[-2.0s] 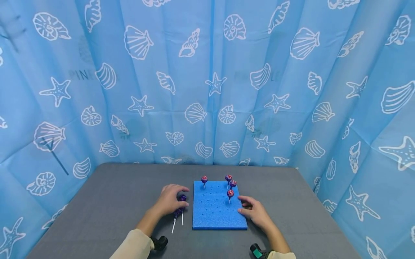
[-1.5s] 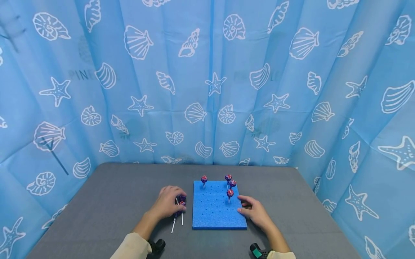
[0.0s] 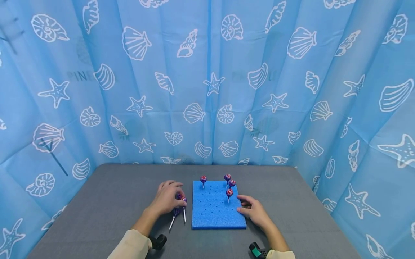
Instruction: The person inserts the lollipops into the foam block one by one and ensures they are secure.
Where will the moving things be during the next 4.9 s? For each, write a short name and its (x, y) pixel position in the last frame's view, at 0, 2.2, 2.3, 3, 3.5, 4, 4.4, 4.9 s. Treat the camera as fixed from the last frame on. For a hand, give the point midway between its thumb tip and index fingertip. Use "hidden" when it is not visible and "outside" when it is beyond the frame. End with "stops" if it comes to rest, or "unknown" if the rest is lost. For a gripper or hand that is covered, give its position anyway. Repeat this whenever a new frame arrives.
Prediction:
purple and red wrapped lollipop: (184, 201) (199, 183) stops
left hand: (189, 202) (205, 182) (206, 183) (209, 186) (209, 186) (206, 184) (202, 182) (194, 179)

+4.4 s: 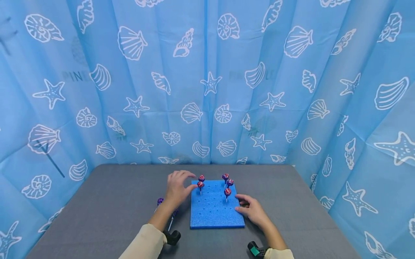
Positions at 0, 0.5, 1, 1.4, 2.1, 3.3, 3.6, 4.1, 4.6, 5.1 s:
purple and red wrapped lollipop: (168, 193) (168, 193) (168, 193) (168, 193) (167, 190) (171, 186) (174, 184) (180, 185) (185, 186) (188, 188)
left hand: (200, 181) (192, 179) (183, 182) (177, 186) (176, 191) (180, 187) (183, 185) (186, 183) (190, 185) (193, 186)

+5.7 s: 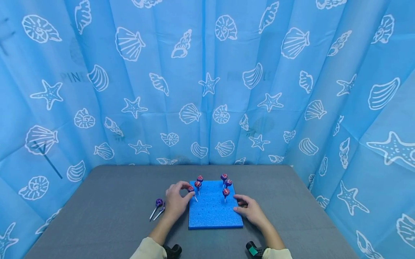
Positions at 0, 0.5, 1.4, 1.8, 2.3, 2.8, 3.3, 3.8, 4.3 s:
left hand: (197, 189) (201, 190) (203, 191) (202, 190) (195, 190) (186, 193) (184, 195) (185, 196) (184, 192)

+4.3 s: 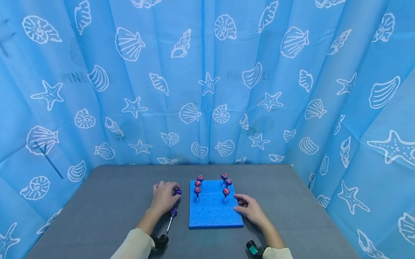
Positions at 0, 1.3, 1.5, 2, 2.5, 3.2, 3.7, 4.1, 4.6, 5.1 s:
purple wrapped lollipop: (177, 191) (188, 178) (189, 179) (193, 184) (196, 190) (196, 199) (196, 199) (198, 201) stops
left hand: (185, 192) (194, 177) (196, 178) (199, 183) (201, 189) (202, 197) (203, 199) (204, 201) stops

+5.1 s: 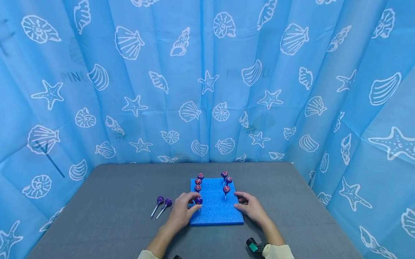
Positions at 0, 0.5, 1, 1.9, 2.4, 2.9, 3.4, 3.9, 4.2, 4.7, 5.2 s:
purple and red wrapped lollipop: hidden hidden hidden (175, 208) (175, 208) (176, 208) (178, 204) (184, 189) (190, 181) (194, 170) (198, 169)
left hand: (205, 201) (205, 200) (200, 197) (184, 206) (182, 207) (183, 206) (186, 203) (192, 188) (196, 179) (200, 169) (203, 169)

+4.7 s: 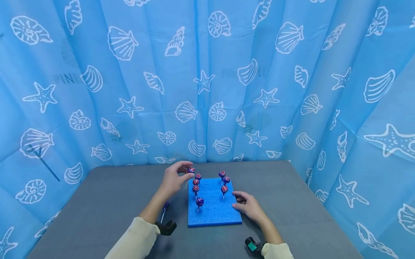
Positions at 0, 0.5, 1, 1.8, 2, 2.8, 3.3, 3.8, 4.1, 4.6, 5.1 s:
purple and red wrapped lollipop: (191, 170) (195, 170) (201, 173) (203, 177) (204, 178) (206, 180) (210, 181) stops
left hand: (197, 170) (201, 169) (207, 173) (209, 177) (210, 178) (210, 179) (201, 176) (195, 182) (192, 184) (187, 192) (180, 198)

